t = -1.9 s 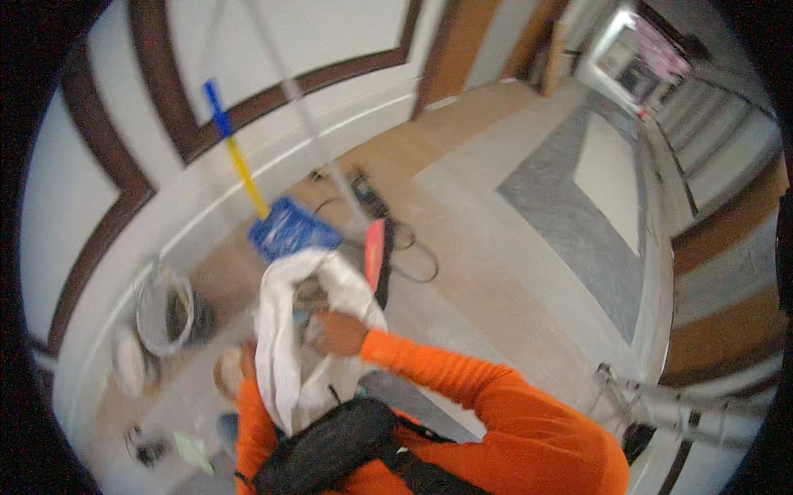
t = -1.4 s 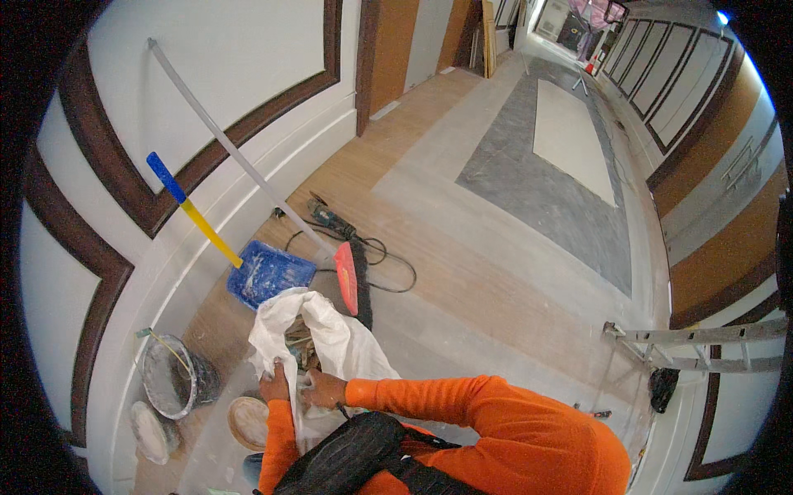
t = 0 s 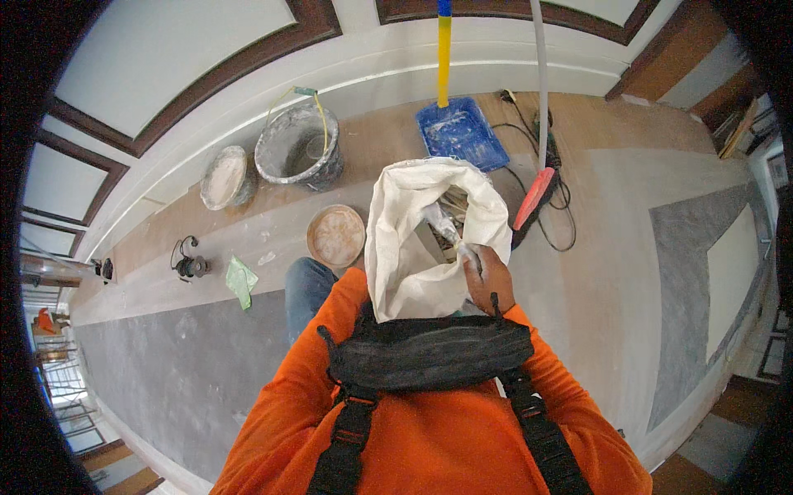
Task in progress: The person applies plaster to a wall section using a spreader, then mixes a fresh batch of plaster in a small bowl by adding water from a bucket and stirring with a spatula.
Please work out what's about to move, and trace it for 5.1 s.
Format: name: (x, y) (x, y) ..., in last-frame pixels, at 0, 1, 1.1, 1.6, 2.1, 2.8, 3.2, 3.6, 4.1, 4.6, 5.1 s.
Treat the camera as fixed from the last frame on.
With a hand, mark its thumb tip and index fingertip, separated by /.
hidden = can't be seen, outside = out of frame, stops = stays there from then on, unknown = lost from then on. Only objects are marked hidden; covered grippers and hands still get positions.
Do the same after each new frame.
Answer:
white woven sack: (434, 241) (446, 231) (426, 222) (448, 221) (449, 215) (475, 202) (510, 236) stops
plaster-covered putty knife: (461, 244) (449, 263) (462, 270) (455, 256) (473, 269) (564, 243) (440, 192) (268, 273) (202, 360) (202, 346) (208, 315)
small orange bowl: (336, 235) (336, 235) (336, 235) (336, 235) (336, 235) (336, 235) (336, 235) (336, 235) (336, 235) (406, 225) (532, 225)
left hand: (399, 237)/(385, 239) (425, 228)/(416, 225) (390, 227)/(384, 227) (429, 229)/(425, 230) (448, 229)/(430, 227) (484, 224)/(477, 192) (404, 215)/(397, 214) (284, 283)/(300, 270) (217, 359)/(220, 357) (214, 351)/(220, 350) (225, 325)/(225, 323)
right hand: (467, 261)/(473, 249) (447, 281)/(459, 266) (462, 282)/(476, 270) (457, 267)/(466, 256) (465, 268)/(474, 254) (543, 266)/(549, 264) (447, 215)/(449, 219) (295, 292)/(297, 284) (424, 269)/(436, 257) (442, 240)/(455, 235) (555, 256)/(567, 228)

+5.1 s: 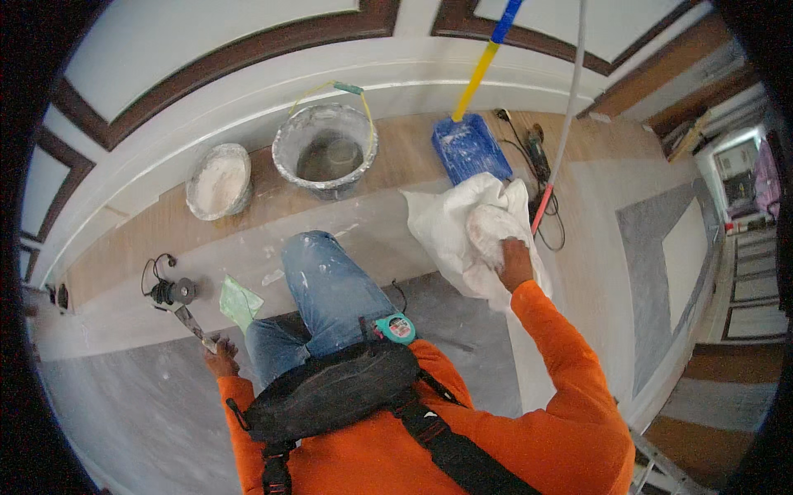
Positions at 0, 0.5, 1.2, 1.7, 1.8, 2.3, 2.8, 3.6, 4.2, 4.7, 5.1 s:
plaster-covered putty knife: (198, 330) (234, 305) (226, 324) (222, 364) (226, 366) (240, 310) (240, 322) (221, 318) (230, 220) (241, 218) (240, 225)
small orange bowl: (498, 233) (455, 163) (254, 275) (246, 320) (244, 321) (255, 268) (257, 283) (247, 277) (274, 192) stops
translucent plastic jug: (343, 152) (343, 152) (343, 152) (343, 152) (343, 152) (343, 152) (327, 159) (326, 155) (298, 139) (300, 130) (313, 138)
left hand: (217, 340)/(215, 337) (245, 328)/(246, 323) (239, 324)/(246, 316) (240, 358)/(242, 356) (239, 355)/(240, 354) (249, 300)/(254, 298) (251, 315)/(256, 312) (242, 313)/(241, 309) (257, 227)/(254, 222) (267, 225)/(264, 220) (264, 228)/(261, 224)
right hand: (505, 254)/(513, 232) (522, 174)/(517, 167) (304, 266)/(303, 264) (340, 149)/(336, 135) (346, 153)/(340, 142) (347, 157)/(343, 147) (332, 180)/(326, 175) (332, 161)/(340, 155) (317, 137)/(323, 130) (318, 155)/(319, 146) (336, 128)/(344, 129)

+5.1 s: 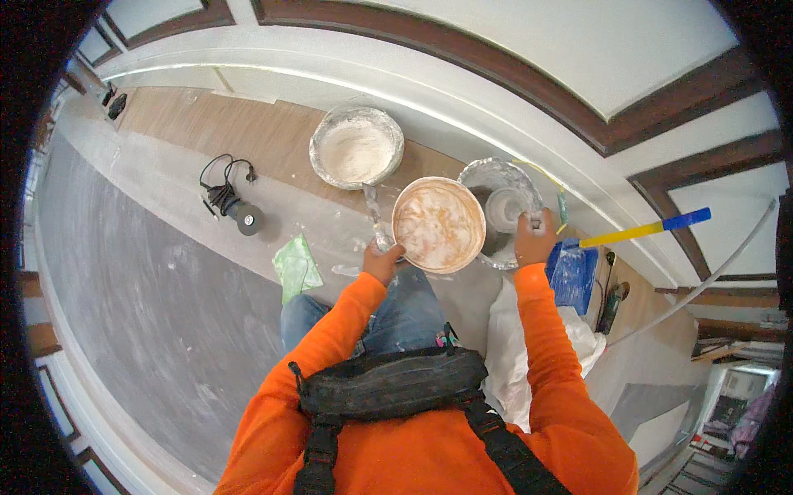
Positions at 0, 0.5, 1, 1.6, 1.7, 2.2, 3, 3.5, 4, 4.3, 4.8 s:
plaster-covered putty knife: (377, 220) (336, 237) (359, 232) (305, 253) (293, 261) (302, 263) (387, 176) (440, 170) (414, 182) (367, 173) (300, 159)
small orange bowl: (439, 225) (396, 228) (422, 226) (359, 239) (343, 243) (346, 246) (330, 236) stops
translucent plastic jug: (507, 209) (494, 209) (486, 194) (488, 215) (484, 209) (489, 219) stops
small bucket of white plaster powder: (357, 146) (357, 146) (357, 146) (357, 146) (357, 146) (357, 146) (355, 149) (308, 151) (287, 164) (293, 163) (303, 161)
left hand: (402, 244)/(397, 234) (362, 255)/(356, 247) (385, 253)/(376, 239) (328, 269)/(320, 259) (315, 273)/(307, 264) (319, 272)/(312, 267) (326, 183)/(318, 182) (291, 194)/(281, 187) (275, 206)/(264, 199) (277, 204)/(267, 198) (286, 197)/(276, 191)
right hand: (526, 213)/(531, 219) (510, 209)/(515, 210) (475, 219)/(482, 212) (505, 205)/(512, 203) (485, 195)/(491, 191) (359, 153)/(364, 152) (375, 179)/(382, 176) (432, 185)/(436, 183) (419, 197)/(426, 193) (379, 188)/(384, 175) (307, 174)/(304, 155)

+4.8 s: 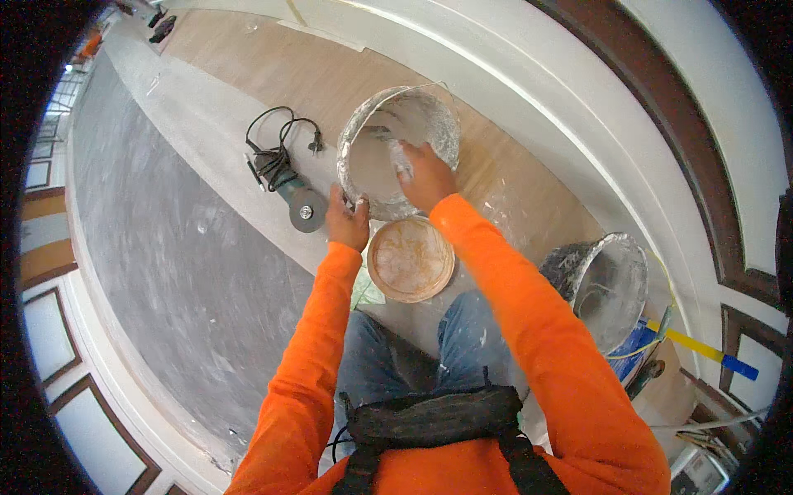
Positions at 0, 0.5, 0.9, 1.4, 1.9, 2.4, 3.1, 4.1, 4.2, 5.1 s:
plaster-covered putty knife: (394, 151) (408, 138) (400, 152) (395, 137) (409, 154) (442, 160) (426, 189) (446, 260) (447, 260) (469, 258)
small bucket of white plaster powder: (398, 151) (403, 146) (397, 142) (395, 141) (399, 141) (408, 141) (411, 153) (373, 160) stops
left hand: (366, 198)/(352, 185) (363, 186)/(351, 174) (358, 178)/(346, 166) (357, 177)/(345, 162) (359, 173)/(346, 163) (373, 167)/(358, 152) (377, 188)/(363, 188) (335, 197)/(328, 195) stops
right hand: (401, 175)/(402, 146) (420, 170)/(411, 142) (414, 183)/(402, 152) (407, 170)/(403, 141) (420, 174)/(418, 150) (445, 168)/(448, 155) (441, 189)/(431, 186) (472, 263)/(465, 259) (469, 263)/(462, 259) (482, 268)/(477, 250)

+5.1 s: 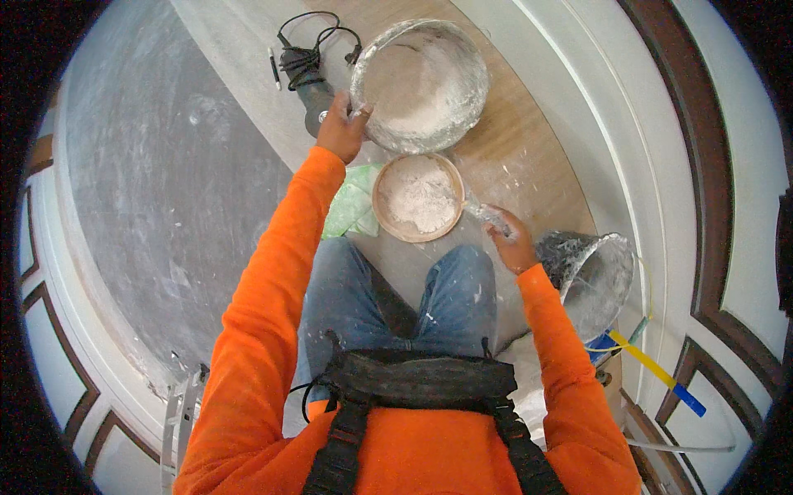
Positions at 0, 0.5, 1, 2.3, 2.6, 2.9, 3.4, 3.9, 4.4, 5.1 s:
plaster-covered putty knife: (481, 213) (475, 103) (475, 84) (446, 141) (453, 133) (466, 183) (454, 212) (447, 214) (460, 211) (437, 196)
small bucket of white plaster powder: (419, 87) (430, 81) (442, 76) (470, 98) (451, 93) (419, 82) (415, 78) (414, 79) (426, 75) (441, 73)
left hand: (369, 106)/(359, 102) (388, 101)/(373, 92) (386, 65)/(368, 56) (428, 132)/(417, 123) (393, 123)/(388, 123) (368, 114)/(367, 112) (369, 106)/(369, 107) (370, 105)/(370, 108) (383, 95)/(382, 96) (356, 201)/(348, 201)
right hand: (492, 226)/(490, 207) (480, 118)/(484, 104) (480, 103)/(485, 87) (462, 144)/(454, 143) (473, 141)/(460, 139) (498, 196)/(484, 191) (479, 222)/(472, 216) (466, 225)/(463, 215) (478, 228)/(475, 206) (456, 222)/(447, 196)

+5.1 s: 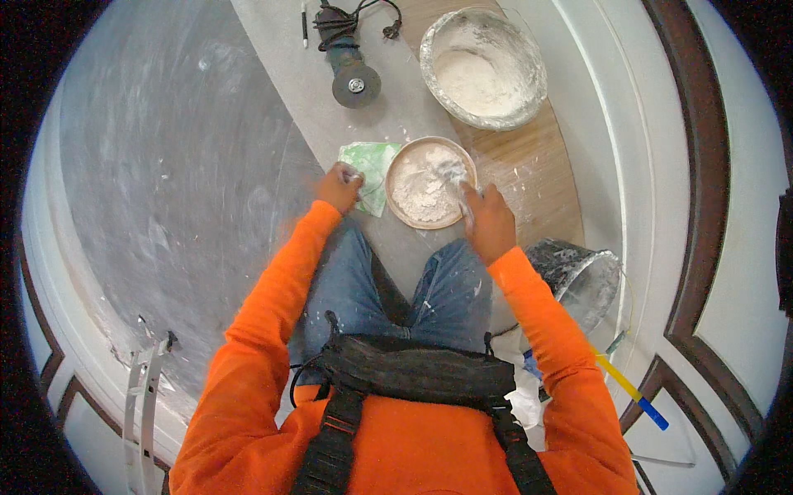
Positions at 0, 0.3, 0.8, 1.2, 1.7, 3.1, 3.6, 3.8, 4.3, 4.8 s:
plaster-covered putty knife: (454, 186) (438, 206) (413, 182) (438, 200) (434, 192) (453, 202) (431, 192) (454, 202) (418, 182) (452, 180)
left hand: (364, 176)/(355, 175) (386, 195)/(379, 185) (392, 191)/(390, 167) (393, 182)/(390, 167) (390, 185)/(386, 163) (393, 188)/(390, 170) (395, 187)/(392, 164) (394, 186)/(392, 163) (395, 182)/(396, 162) (396, 191)/(388, 164)
right hand: (468, 214)/(464, 187) (447, 228)/(448, 201) (421, 204)/(421, 179) (459, 227)/(447, 201) (457, 216)/(447, 192) (477, 211)/(470, 212) (440, 227)/(439, 201) (463, 222)/(461, 194) (438, 210)/(425, 186) (467, 208)/(458, 183)

